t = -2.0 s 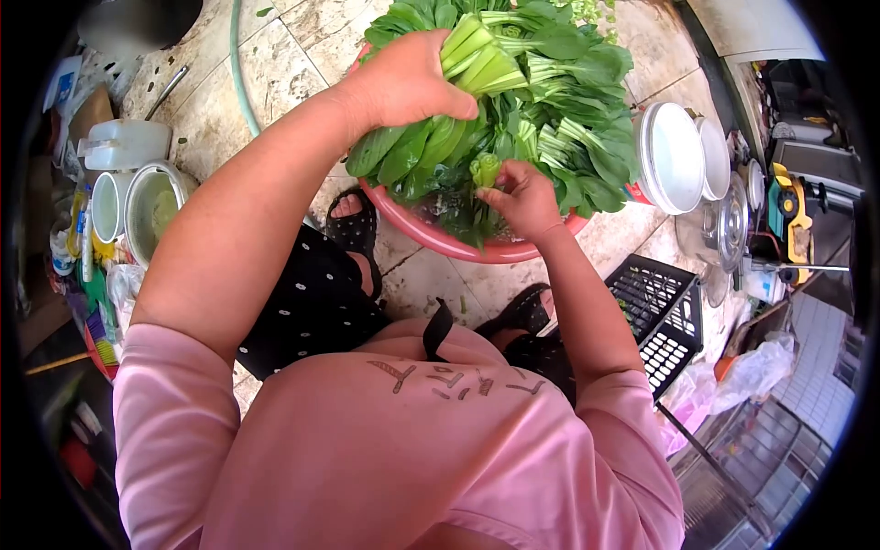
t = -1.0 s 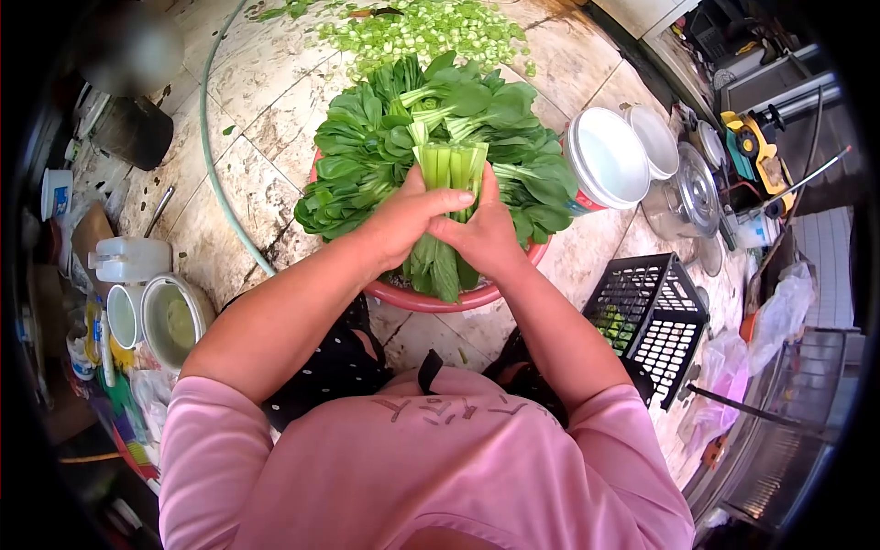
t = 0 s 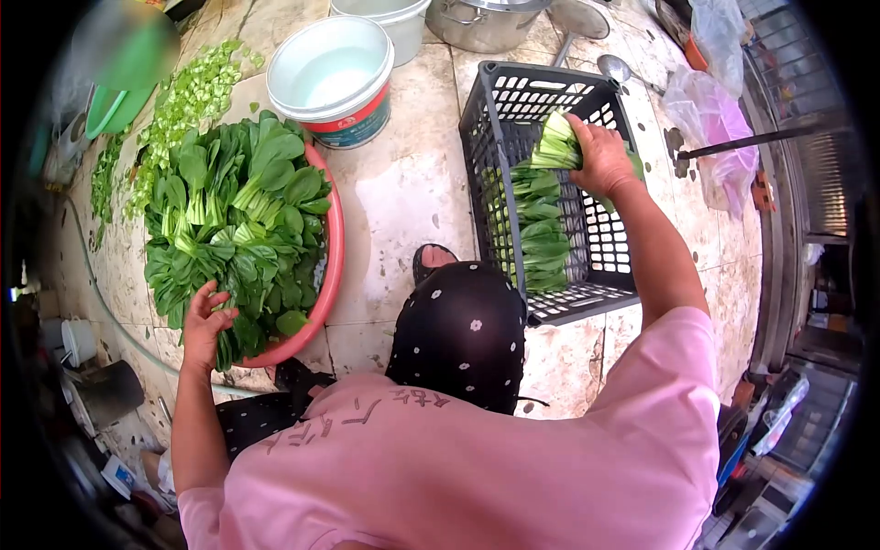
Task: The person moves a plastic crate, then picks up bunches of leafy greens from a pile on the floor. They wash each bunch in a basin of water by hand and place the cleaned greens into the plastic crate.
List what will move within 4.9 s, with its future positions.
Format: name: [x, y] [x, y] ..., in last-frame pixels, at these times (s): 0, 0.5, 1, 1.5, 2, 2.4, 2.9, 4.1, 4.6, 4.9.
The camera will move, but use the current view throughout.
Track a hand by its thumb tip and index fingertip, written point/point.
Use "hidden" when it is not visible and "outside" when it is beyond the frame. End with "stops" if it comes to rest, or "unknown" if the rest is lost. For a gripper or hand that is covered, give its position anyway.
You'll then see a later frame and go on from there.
bunch of bok choy: [580, 151] [521, 150] [517, 145] hidden hidden hidden hidden hidden hidden hidden
bunch of bok choy: hidden hidden hidden hidden hidden hidden hidden [169, 303] [195, 311] [220, 314]
left hand: [224, 311]/[212, 282] [248, 316]/[231, 285] [252, 326]/[238, 296] [187, 295]/[176, 270] [190, 319]/[184, 297] [186, 331]/[181, 308] [190, 327]/[185, 305] [156, 293]/[167, 288] [190, 305]/[191, 294] [215, 307]/[213, 293]
right hand: [576, 170]/[568, 114] [521, 163]/[495, 131] [512, 165]/[498, 132] [395, 145]/[383, 131] [268, 249]/[266, 227] [282, 260]/[286, 238] [291, 266]/[296, 248] [270, 254]/[280, 259] [260, 261]/[266, 262] [204, 277]/[211, 280]

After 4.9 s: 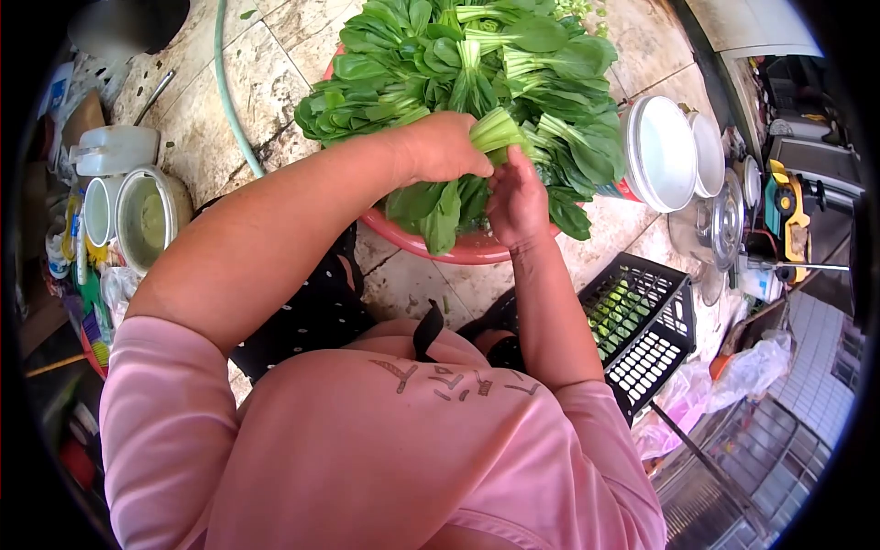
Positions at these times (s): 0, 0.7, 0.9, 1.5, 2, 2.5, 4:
bunch of bok choy: [459, 173] [453, 126] [451, 126] [435, 136] [448, 136] [448, 117] [432, 98]
left hand: [484, 175]/[473, 148] [469, 117]/[465, 93] [463, 118]/[459, 95] [453, 126]/[442, 101] [477, 140]/[478, 105] [491, 117]/[484, 81] [482, 65]/[492, 37]
right hand: [514, 145]/[489, 139] [470, 151]/[476, 162] [477, 170]/[486, 179] [462, 157]/[474, 151] [491, 156]/[495, 135] [514, 207]/[514, 189] [439, 219]/[440, 209]

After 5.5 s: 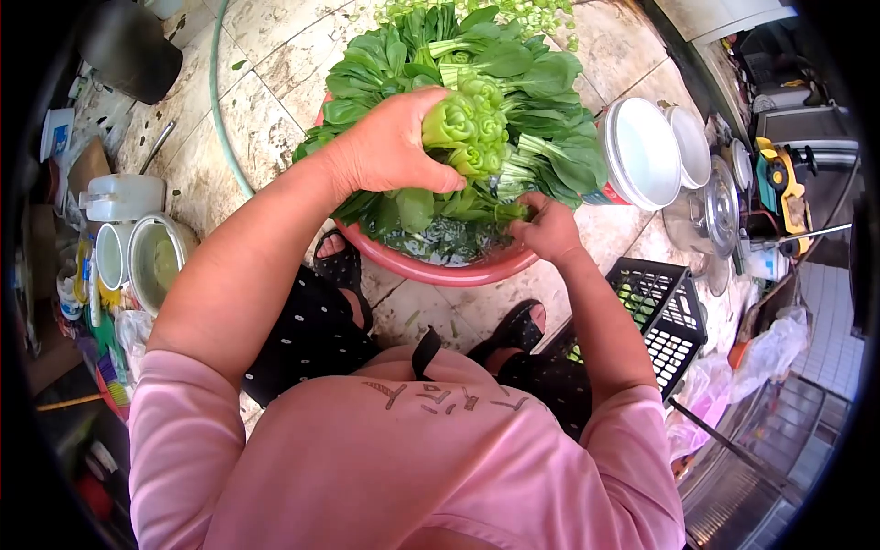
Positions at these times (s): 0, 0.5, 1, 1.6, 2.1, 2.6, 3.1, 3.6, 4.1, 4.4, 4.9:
bunch of bok choy: [447, 154] [487, 184] [504, 182] [495, 184] [485, 197] [548, 194] [725, 328] [652, 310] [652, 305] [645, 301] [646, 293]
left hand: [456, 182]/[474, 119] [487, 224]/[519, 159] [485, 239]/[501, 151] [496, 215]/[508, 147] [498, 165]/[495, 131] [567, 224]/[565, 153] [513, 173]/[507, 143] [458, 212]/[451, 186] [465, 239]/[458, 216] [466, 236]/[462, 218] [498, 158]/[493, 136]
right hand: [514, 228]/[521, 207] [541, 182]/[546, 141] [550, 179]/[557, 148] [556, 152]/[532, 117] [451, 202]/[527, 122] [543, 220]/[616, 154] [712, 332]/[751, 309] [640, 311]/[653, 279] [641, 308]/[651, 288] [639, 304]/[643, 289] [685, 265]/[688, 254]

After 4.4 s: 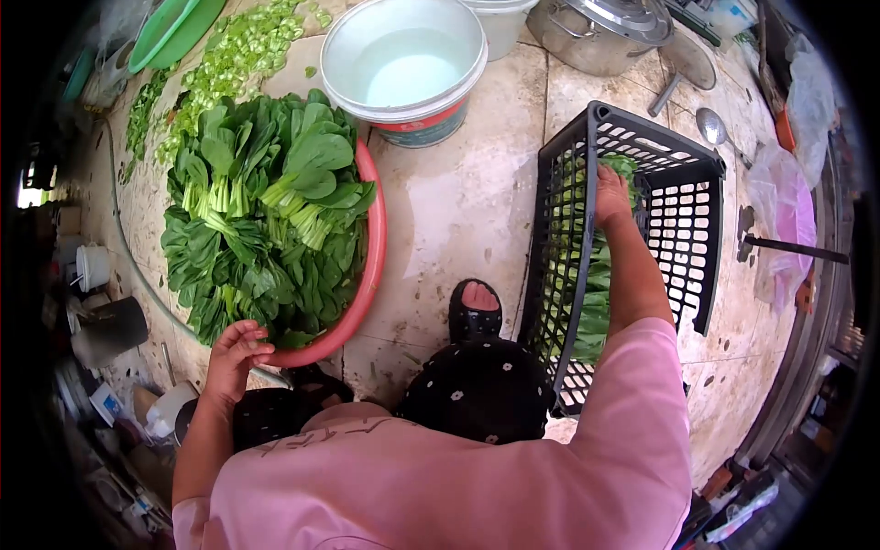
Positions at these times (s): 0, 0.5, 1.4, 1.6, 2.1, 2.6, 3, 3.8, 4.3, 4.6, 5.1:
bunch of bok choy: [605, 176] [517, 212] hidden hidden hidden hidden hidden hidden hidden hidden hidden
bunch of bok choy: hidden hidden hidden hidden hidden hidden [240, 321] [174, 309] [181, 322] [165, 329] [155, 332]
left hand: [253, 342]/[253, 323] [182, 310]/[186, 284] [185, 356]/[180, 331] [175, 357]/[171, 332] [181, 354]/[178, 329] [187, 350]/[186, 326] [207, 339]/[216, 331] [158, 313]/[175, 292] [159, 318]/[182, 305] [147, 320]/[160, 300] [137, 312]/[140, 309]
right hand: [592, 191]/[586, 167] [528, 127]/[525, 105] [323, 293]/[328, 282] [335, 289]/[334, 276] [304, 274]/[318, 255] [314, 285]/[326, 267] [261, 305]/[265, 279] [188, 327]/[177, 299] [186, 332]/[178, 301] [165, 340]/[159, 306] [319, 293]/[328, 274]

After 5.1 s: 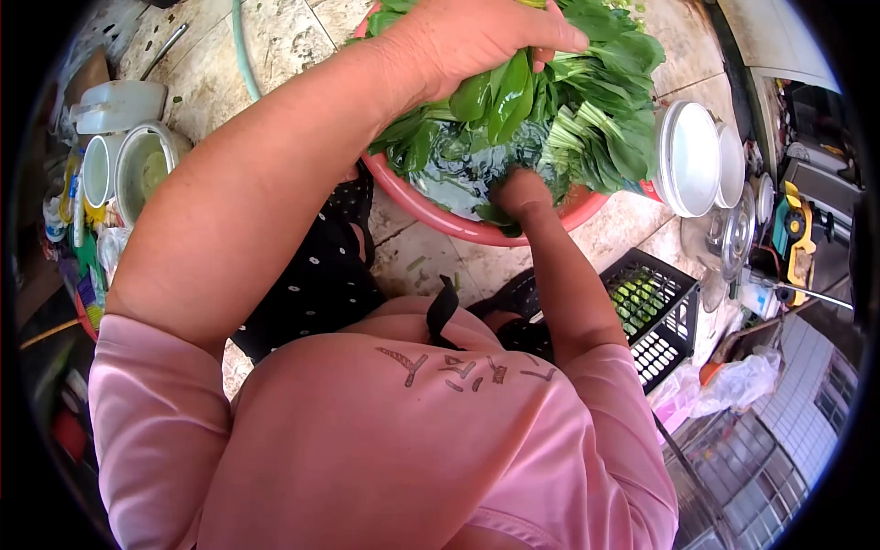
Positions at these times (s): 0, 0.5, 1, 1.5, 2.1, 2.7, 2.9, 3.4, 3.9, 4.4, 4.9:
bunch of bok choy: [506, 58] [500, 80] [519, 95] [515, 71] [511, 78] [510, 75] [508, 76] [551, 140] [520, 76] [517, 69] [525, 83]
left hand: [575, 41]/[565, 38] [565, 101]/[541, 77] [570, 91]/[557, 78] [571, 73]/[555, 56] [571, 79]/[557, 59] [550, 85]/[539, 61] [532, 84]/[522, 49] [583, 154]/[581, 122] [557, 85]/[546, 62] [572, 67]/[559, 49] [575, 86]/[561, 61]
right hand: [498, 185]/[510, 179] [547, 181]/[551, 162] [571, 105]/[576, 69] [500, 184]/[511, 176] [507, 164]/[523, 149] [523, 161]/[534, 158] [564, 161]/[579, 153] [598, 129]/[624, 110] [621, 105]/[619, 98] [533, 191]/[535, 186] [508, 174]/[514, 162]

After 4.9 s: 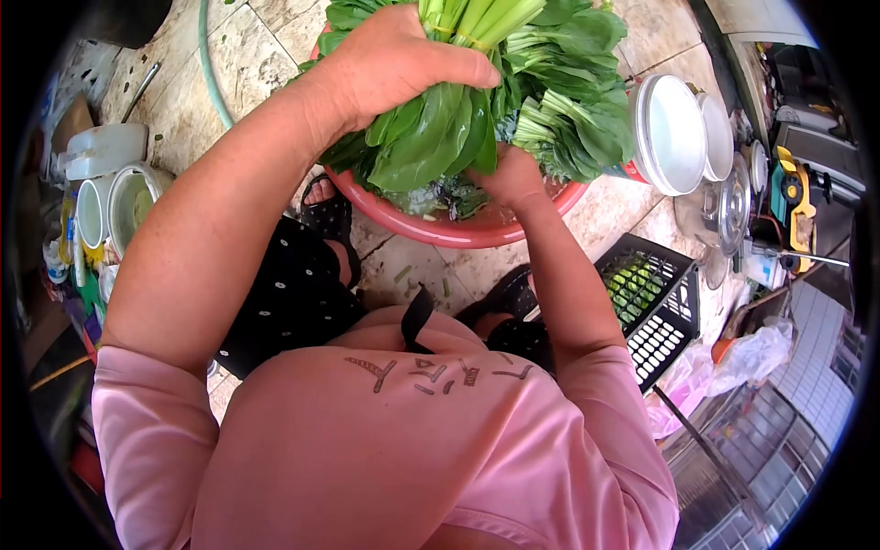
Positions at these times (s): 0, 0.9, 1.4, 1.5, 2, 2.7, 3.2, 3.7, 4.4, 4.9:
bunch of bok choy: [451, 82] [460, 138] [478, 160] [475, 145] [467, 130] [452, 103] [435, 80] [445, 88] [431, 90] [481, 116]
left hand: [500, 75]/[490, 52] [476, 162]/[485, 117] [489, 196]/[514, 144] [491, 178]/[515, 129] [490, 147]/[503, 114] [480, 118]/[493, 88] [482, 78]/[483, 49] [477, 93]/[477, 62] [455, 105]/[468, 63] [497, 136]/[508, 88]
right hand: [476, 175]/[483, 162] [527, 192]/[528, 163] [541, 154]/[538, 115] [546, 148]/[540, 100] [541, 129]/[537, 124] [535, 199]/[522, 185] [522, 167]/[529, 144] [473, 193]/[472, 175] [503, 151]/[522, 148] [541, 93]/[554, 69]

